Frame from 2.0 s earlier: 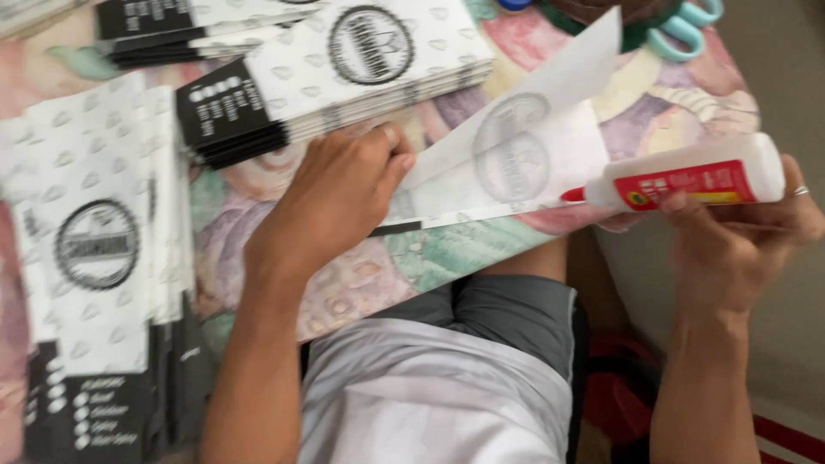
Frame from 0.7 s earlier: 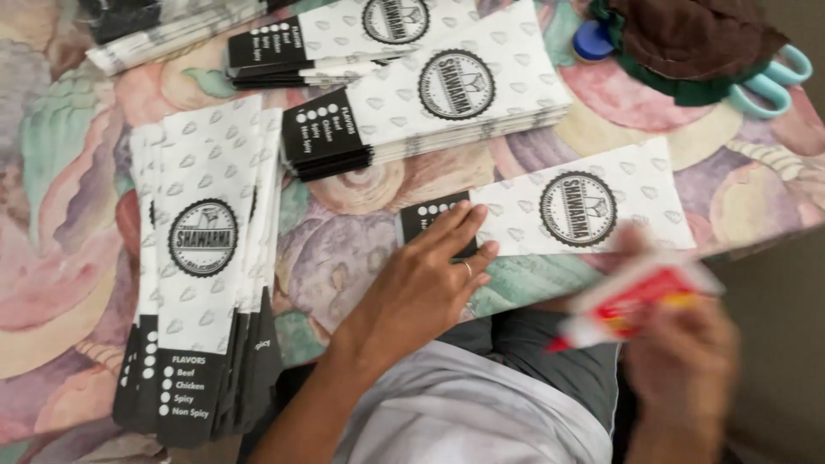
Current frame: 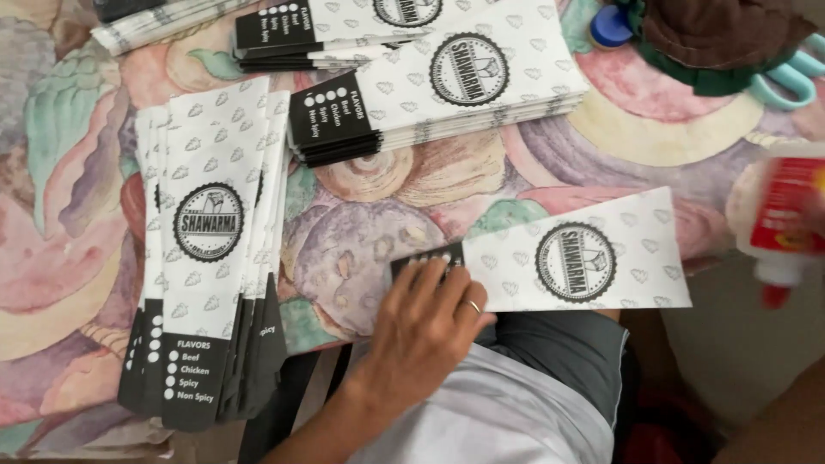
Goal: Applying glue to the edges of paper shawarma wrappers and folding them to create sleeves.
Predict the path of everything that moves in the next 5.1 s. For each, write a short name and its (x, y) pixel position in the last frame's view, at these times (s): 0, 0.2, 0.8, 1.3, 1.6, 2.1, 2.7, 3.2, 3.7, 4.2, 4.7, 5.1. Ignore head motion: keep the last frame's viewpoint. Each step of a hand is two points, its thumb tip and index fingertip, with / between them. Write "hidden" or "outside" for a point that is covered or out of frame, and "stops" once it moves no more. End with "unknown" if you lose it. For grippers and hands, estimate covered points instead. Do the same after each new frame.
white glue bottle with red nozzle: (725, 190) (741, 167) (762, 169) stops
black and white shawarma wrapper: (552, 262) (541, 245) (183, 231) (227, 205) stops
black and white shawarma wrapper: (443, 79) (443, 79) (474, 97) (565, 213) (566, 212) (569, 212) (564, 215) (562, 214) (560, 214) (546, 216) (551, 218) (560, 213)
left hand: (497, 312)/(473, 299) (443, 309)/(446, 274) (159, 305)/(150, 299) (496, 259)/(500, 252) (497, 259)/(501, 253) (486, 257)/(502, 249) (542, 249)/(500, 262) (525, 250)/(527, 184) (525, 252)/(528, 179) (506, 246)/(489, 196) (397, 272)/(376, 235) (490, 268)/(487, 221)

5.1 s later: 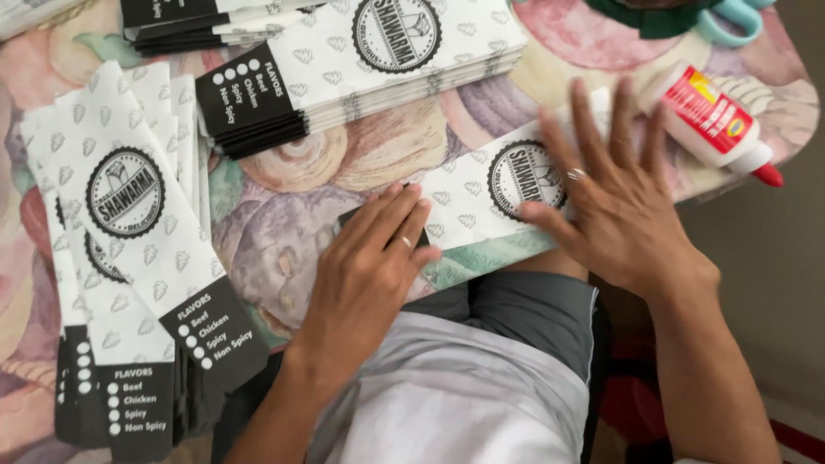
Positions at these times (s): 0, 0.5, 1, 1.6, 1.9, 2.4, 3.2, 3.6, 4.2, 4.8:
white glue bottle with red nozzle: (706, 117) (722, 128) (733, 201) (751, 201) (710, 203) (458, 245) (542, 285) (564, 272) (703, 153) (697, 117)
black and white shawarma wrapper: (500, 188) (510, 191) (514, 197) (510, 193) (495, 189) (483, 183) (495, 196) (495, 185) (466, 211) (114, 215)
left hand: (437, 252)/(428, 204) (438, 254)/(439, 228) (410, 213)/(404, 206) (398, 205)/(397, 212) (396, 201)/(394, 205) (394, 191)/(394, 201) (428, 277)/(434, 249) (425, 273)/(437, 236) (412, 282)/(407, 295) (88, 317)/(81, 286)
right hand: (521, 211)/(542, 108) (698, 172)/(760, 85) (714, 239)/outside (740, 222)/outside (703, 220)/(786, 186) (449, 261)/(483, 265) (541, 298)/(548, 303) (583, 277)/(566, 254) (700, 147)/(713, 103) (471, 66)/(451, 16)

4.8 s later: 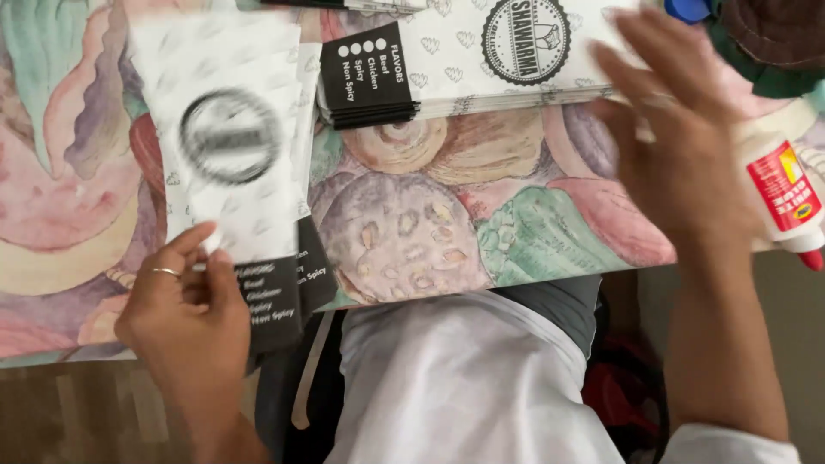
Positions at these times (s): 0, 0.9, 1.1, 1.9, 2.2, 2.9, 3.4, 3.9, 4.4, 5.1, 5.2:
black and white shawarma wrapper: (235, 168) (228, 192) (226, 204) stops
black and white shawarma wrapper: (496, 48) (591, 193) (597, 195) (591, 188) (592, 188) (591, 187) (590, 188) (592, 189) (585, 187) stops
left hand: (208, 256)/(204, 228) (341, 229)/(306, 227) (515, 250)/(507, 235) (526, 231)/(529, 229) (535, 232)/(539, 230) (532, 231)/(539, 233) (530, 229)/(538, 232) (530, 236)/(546, 235) (535, 204)/(563, 150) (525, 213)/(531, 164) (504, 219)/(503, 179)
right hand: (592, 95)/(595, 48) (640, 236)/(637, 212) (673, 230)/(664, 221) (675, 221)/(669, 218) (664, 214)/(662, 211) (666, 215)/(661, 215) (659, 210)/(660, 214) (598, 224)/(598, 209) (591, 205)/(580, 143) (592, 203)/(628, 120) (583, 211)/(629, 118)

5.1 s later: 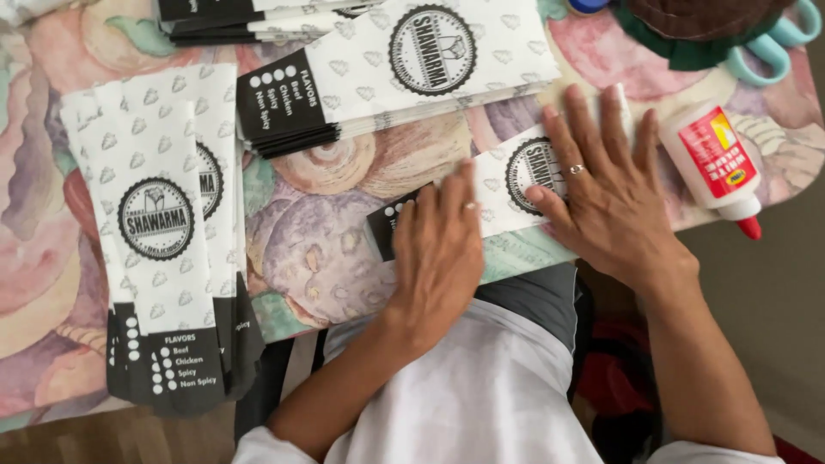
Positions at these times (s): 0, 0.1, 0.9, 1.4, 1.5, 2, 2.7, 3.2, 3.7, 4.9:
white glue bottle with red nozzle: (713, 161) (713, 161) (714, 150) (768, 207) (724, 205) (727, 201) (549, 238) (561, 236) (657, 262) (755, 166)
black and white shawarma wrapper: (518, 184) (519, 184) (526, 185) (532, 189) (533, 191) (530, 192) (523, 186) (521, 187) (520, 189) (167, 222)
black and white shawarma wrapper: (405, 61) (405, 61) (405, 61) (405, 61) (405, 61) (405, 61) (405, 61) (405, 61) (405, 61) (485, 133)
left hand: (468, 213)/(464, 164) (448, 221)/(440, 182) (465, 240)/(468, 225) (458, 224)/(456, 222) (455, 215)/(450, 220) (448, 207)/(443, 213) (440, 194)/(436, 203) (448, 215)/(444, 218) (462, 271)/(469, 238) (173, 304)/(162, 300)
right hand: (528, 195)/(548, 109) (521, 203)/(549, 107) (694, 168)/(747, 106) (791, 220)/outside (727, 217)/(809, 195) (727, 210)/(807, 205) (565, 252)/(651, 247) (609, 237)/(613, 199) (681, 257)/(682, 232) (571, 160)/(538, 145)

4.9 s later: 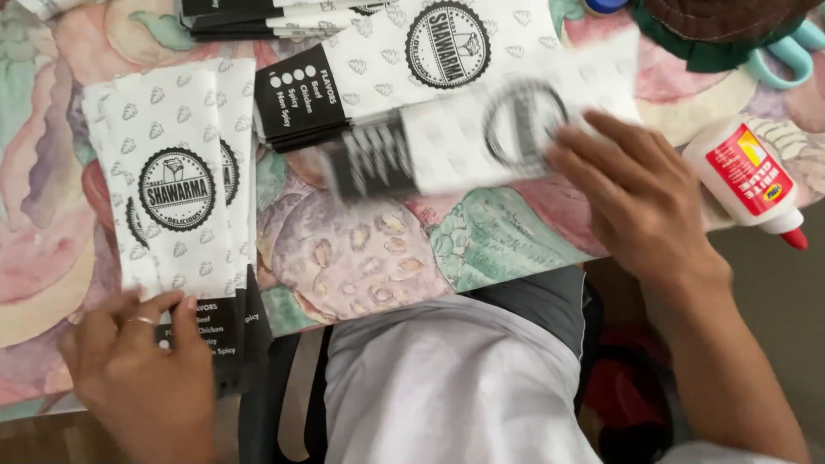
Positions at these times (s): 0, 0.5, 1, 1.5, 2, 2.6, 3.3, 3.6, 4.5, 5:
white glue bottle with red nozzle: (748, 177) (748, 177) (748, 177) (748, 177) (748, 177) (748, 177) (748, 177) (748, 177) (777, 217) (786, 230)
black and white shawarma wrapper: (496, 134) (540, 181) (541, 180) (539, 182) (538, 183) (537, 183) (536, 184) (540, 182) (543, 177) (546, 189)
left hand: (183, 298)/(172, 294) (459, 237)/(473, 223) (461, 232)/(470, 224) (489, 240)/(483, 234) (485, 227)/(466, 164) (441, 227)/(405, 184) (478, 220)/(472, 182) (490, 229)/(490, 212) (471, 216)/(472, 219) (479, 203)/(469, 194)
right hand: (583, 162)/(550, 146) (624, 215)/(615, 211) (627, 214)/(623, 214) (612, 206)/(609, 189) (613, 219)/(599, 123) (613, 217)/(599, 114) (619, 236)/(628, 93) (616, 229)/(596, 170) unknown

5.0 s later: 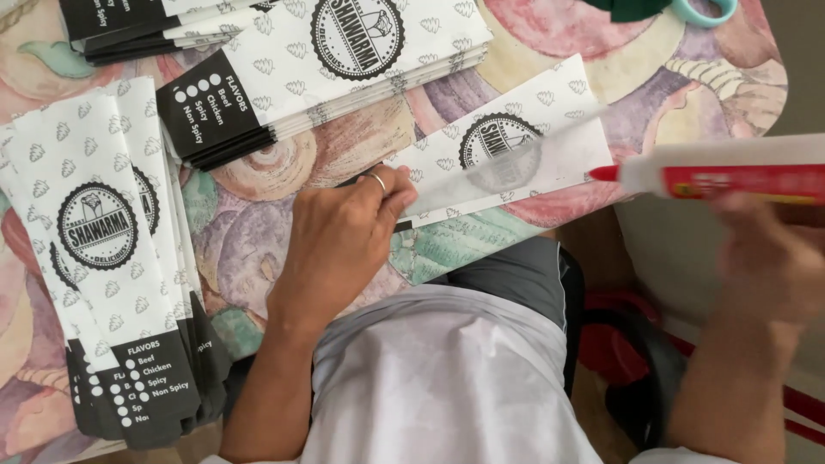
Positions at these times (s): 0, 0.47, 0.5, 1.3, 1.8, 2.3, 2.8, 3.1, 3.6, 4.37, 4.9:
white glue bottle with red nozzle: (735, 171) (720, 172) (705, 175) (467, 216) (521, 210) (607, 227) (659, 207) (670, 118) (657, 103) stops
black and white shawarma wrapper: (480, 168) (482, 170) (480, 171) (483, 154) (477, 160) (472, 165) (450, 167) (440, 185) (173, 215) (253, 126) (253, 126)
black and white shawarma wrapper: (331, 50) (331, 50) (331, 50) (331, 50) (331, 50) (331, 50) (331, 50) (331, 50) (334, 43) (466, 158) (472, 153)
left hand: (413, 192)/(402, 185) (402, 180)/(390, 184) (400, 179)/(388, 183) (392, 160)/(381, 173) (412, 210)/(406, 194) (410, 243)/(423, 210) (374, 282)/(368, 233) (419, 287)/(373, 269) (137, 335)/(126, 348) (367, 238)/(358, 213) (379, 223)/(397, 213)
right hand: (727, 188)/(752, 202) (703, 183)/(763, 170) (689, 186)/(767, 165) (463, 233)/(491, 221) (509, 241)/(553, 188) (606, 243)/(604, 193) (667, 202)/(664, 165) (662, 113)/(686, 76) (420, 76)/(397, 28) (562, 176)/(551, 173) (568, 179)/(568, 174)

